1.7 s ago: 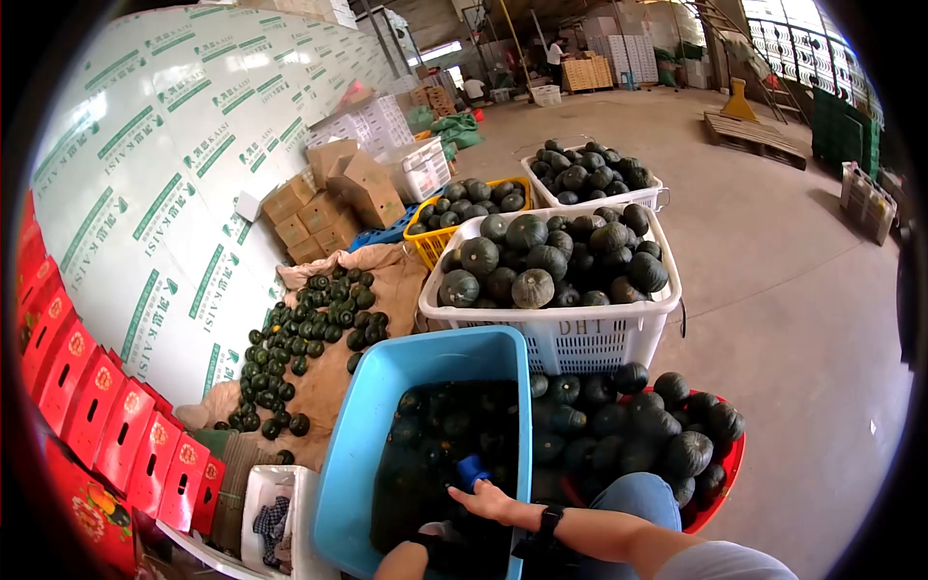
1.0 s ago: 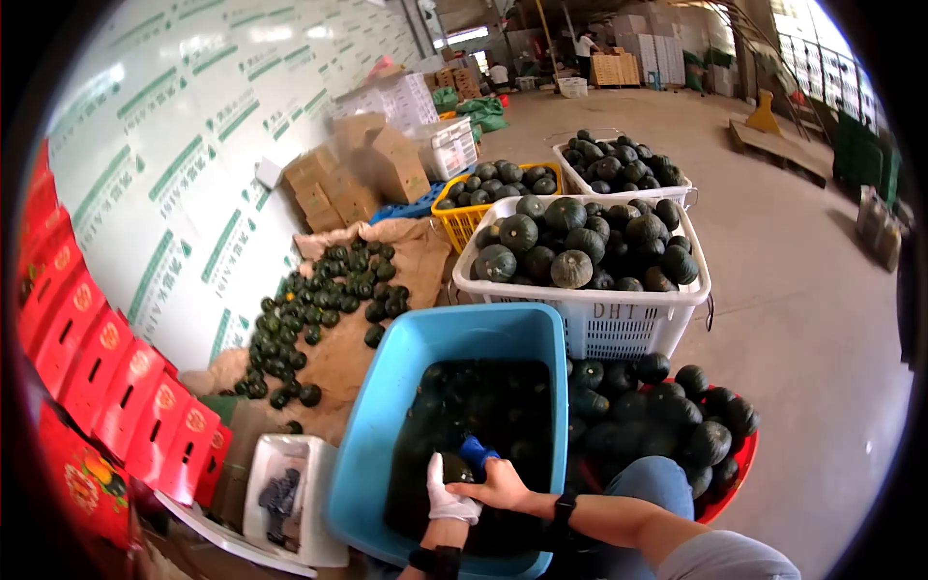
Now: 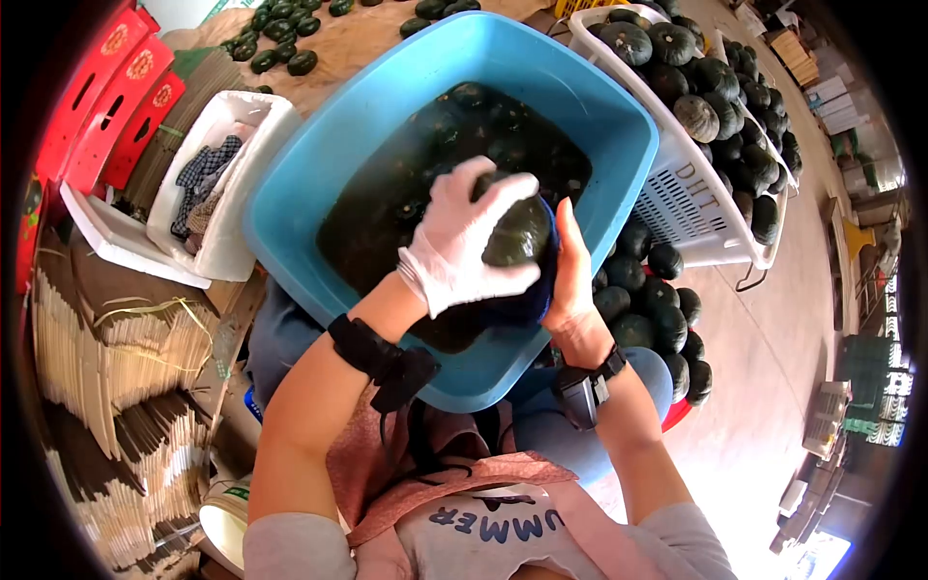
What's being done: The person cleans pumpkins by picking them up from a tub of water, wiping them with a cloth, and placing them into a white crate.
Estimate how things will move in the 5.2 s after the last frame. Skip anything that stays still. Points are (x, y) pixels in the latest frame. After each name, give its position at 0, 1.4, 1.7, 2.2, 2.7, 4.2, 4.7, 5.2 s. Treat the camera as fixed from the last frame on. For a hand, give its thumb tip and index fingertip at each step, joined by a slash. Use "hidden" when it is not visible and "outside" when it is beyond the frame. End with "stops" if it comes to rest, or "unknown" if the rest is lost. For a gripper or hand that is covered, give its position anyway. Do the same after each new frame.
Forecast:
blue cloth: (534, 290) (536, 243) (532, 190) (505, 163) (502, 201) (528, 188) (536, 221) (487, 301)
dark green pumpkin: (508, 225) (435, 130) outside hidden hidden hidden hidden hidden
dark green pumpkin: hidden hidden hidden (478, 179) (471, 238) (491, 227) (508, 230) (488, 213)
left hand: (520, 259)/(527, 176) (373, 104)/(441, 113) (460, 191)/(455, 158) (472, 146)/(485, 154) (473, 182)/(496, 195) (474, 172)/(506, 177) (466, 182)/(517, 189) (494, 210)/(473, 171)
right hand: (561, 197)/(510, 193) (522, 218)/(538, 196) (508, 197)/(527, 181) (499, 143)/(488, 165) (486, 215)/(481, 201) (507, 208)/(504, 176) (566, 186)/(517, 185) (527, 235)/(480, 231)

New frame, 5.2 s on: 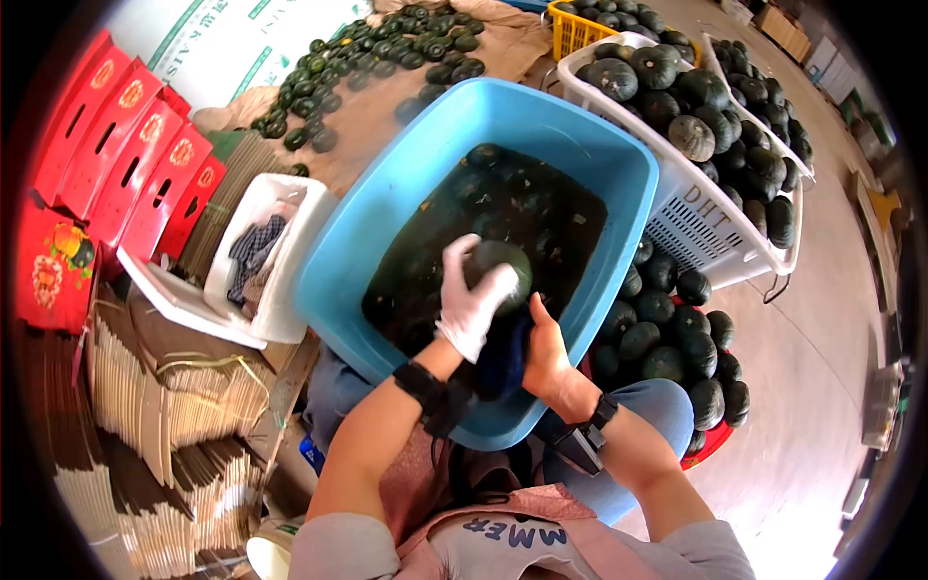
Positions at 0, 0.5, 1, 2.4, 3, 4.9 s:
blue cloth: (503, 351) (530, 292) (512, 271) (559, 272) (513, 268) (512, 323)
dark green pumpkin: (496, 274) (326, 82) hidden hidden hidden hidden
dark green pumpkin: hidden hidden (483, 269) (515, 273) (500, 301) (439, 199)
left hand: (498, 272)/(480, 239) (438, 232)/(415, 237) (477, 233)/(500, 248) (517, 281)/(519, 247) (531, 320)/(511, 277) (411, 178)/(432, 175)
right hand: (533, 289)/(492, 290) (515, 303)/(528, 265) (491, 303)/(501, 268) (552, 241)/(529, 250) (501, 278)/(502, 275) (515, 298)/(504, 284)

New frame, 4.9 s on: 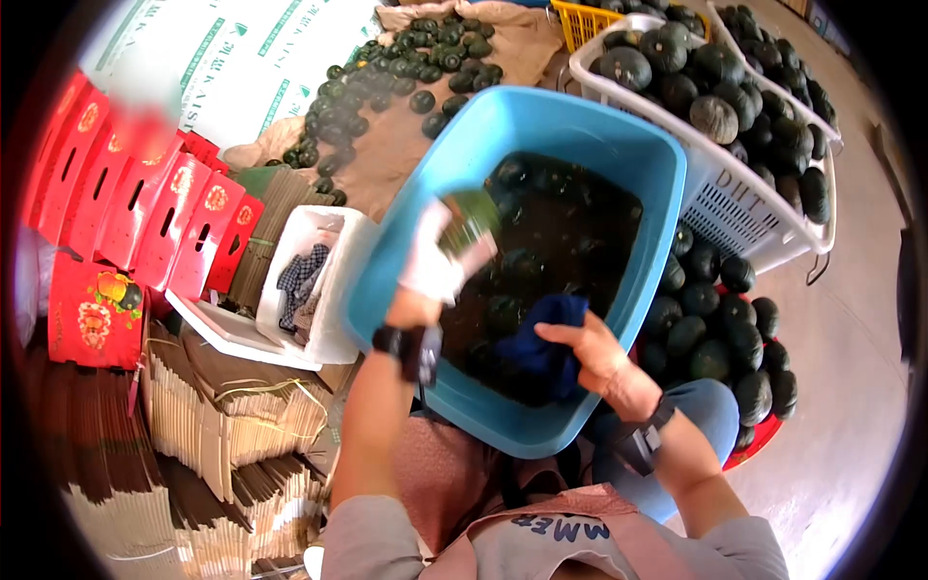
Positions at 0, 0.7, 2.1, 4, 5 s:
blue cloth: (548, 336) (596, 288) (550, 286) (590, 291) (579, 342)
dark green pumpkin: hidden hidden hidden (529, 276) (562, 301)
left hand: (435, 206)/(457, 198) (523, 269)/(525, 268) (520, 272)/(528, 268) (526, 244)/(549, 258) (572, 312)/(548, 264)
right hand: (548, 312)/(538, 298) (571, 314)/(594, 275) (542, 306)/(535, 283) (554, 323)/(584, 282) (596, 263)/(561, 275)

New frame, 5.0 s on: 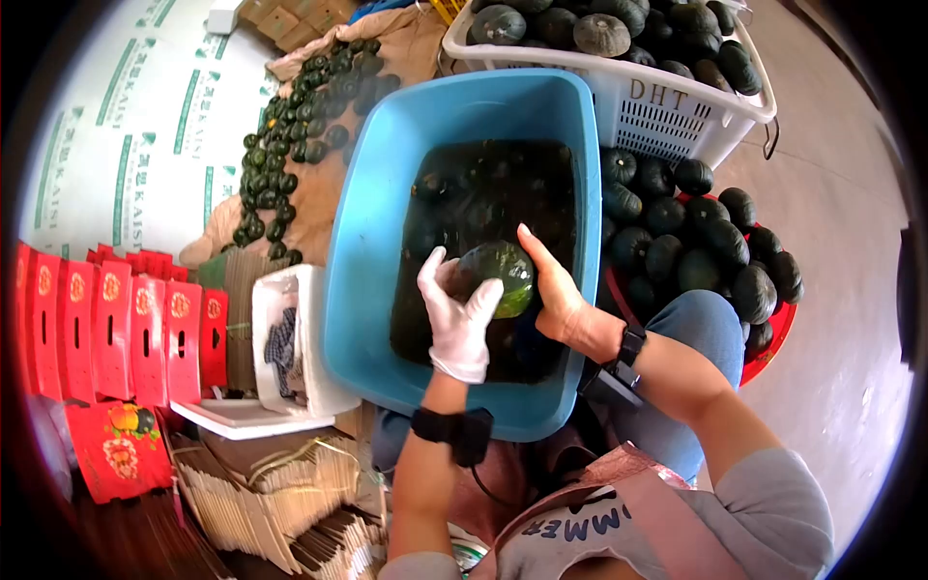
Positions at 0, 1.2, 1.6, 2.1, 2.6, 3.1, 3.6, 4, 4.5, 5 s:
blue cloth: (534, 312) (490, 260) (477, 260) (541, 306) (525, 350) (497, 305) (519, 254) (465, 234) (492, 249) (469, 268)
dark green pumpkin: (494, 280) (459, 283) (495, 304) (502, 283) (499, 282) (267, 156) hidden hidden hidden hidden
dark green pumpkin: hidden hidden hidden hidden hidden hidden (485, 271) (483, 289) (458, 284) (461, 295)
left hand: (506, 287)/(468, 249) (452, 263)/(440, 246) (477, 281)/(476, 269) (476, 276)/(475, 254) (520, 293)/(473, 256) (394, 194)/(386, 194) (477, 242)/(481, 245) (458, 246)/(493, 232) (420, 265)/(455, 248) (423, 261)/(464, 242)
right hand: (520, 228)/(490, 253) (480, 277)/(481, 249) (477, 257)/(478, 275) (512, 213)/(492, 251) (527, 251)/(494, 272) (510, 325)/(487, 297) (513, 297)/(511, 241) (471, 260)/(466, 240) (492, 271)/(486, 260) (477, 297)/(460, 271)

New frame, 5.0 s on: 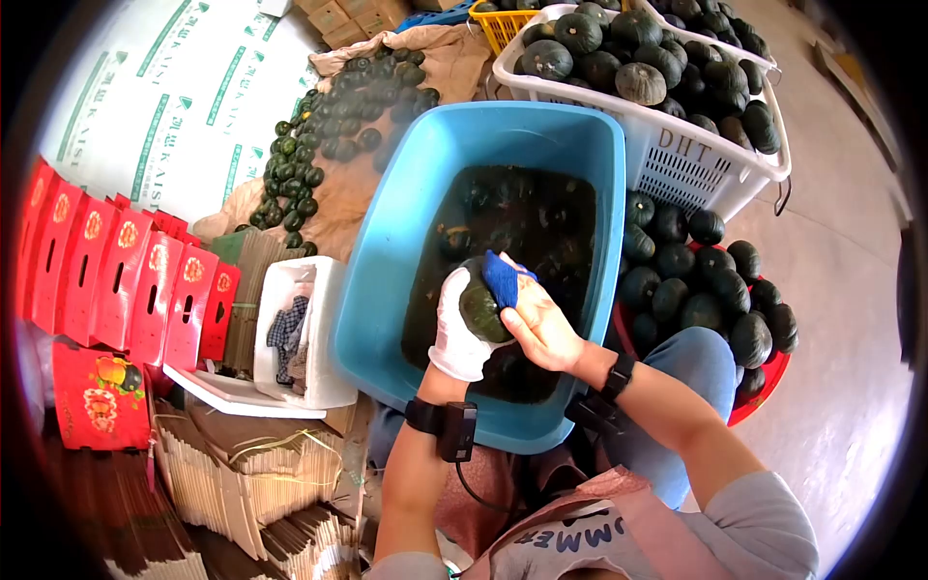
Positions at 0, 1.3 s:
blue cloth: (502, 278) (531, 326)
dark green pumpkin: (489, 303) (495, 277)
left hand: (459, 266)/(498, 255) (530, 288)/(476, 239)
right hand: (505, 306)/(492, 280) (536, 252)/(497, 265)

